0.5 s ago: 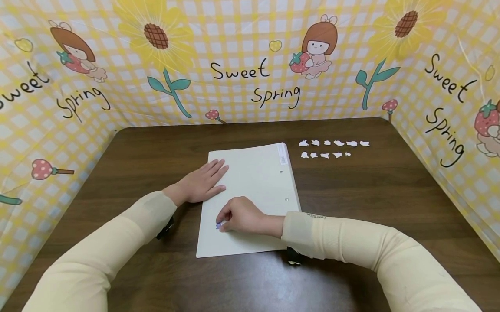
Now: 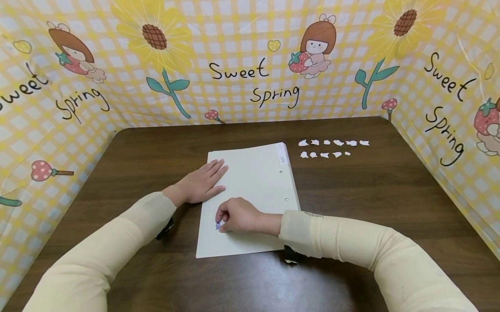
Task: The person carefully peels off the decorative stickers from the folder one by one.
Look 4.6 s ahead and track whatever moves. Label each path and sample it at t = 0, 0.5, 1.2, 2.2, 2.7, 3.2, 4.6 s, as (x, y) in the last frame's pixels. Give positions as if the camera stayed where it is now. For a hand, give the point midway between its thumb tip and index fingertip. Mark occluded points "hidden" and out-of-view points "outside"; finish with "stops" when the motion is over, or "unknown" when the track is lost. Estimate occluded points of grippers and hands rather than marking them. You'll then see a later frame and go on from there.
small purple sticker with white back: (218, 226) (218, 226) (219, 227) (219, 226) (230, 218) (241, 204) (310, 160)
right hand: (212, 226) (212, 224) (210, 226) (215, 224) (223, 217) (235, 203) (302, 161)

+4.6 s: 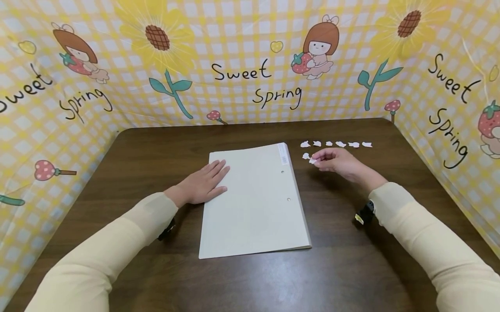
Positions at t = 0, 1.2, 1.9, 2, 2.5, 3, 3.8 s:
small purple sticker with white back: (312, 161) (360, 151) stops
right hand: (304, 162) (346, 150) (348, 153) stops

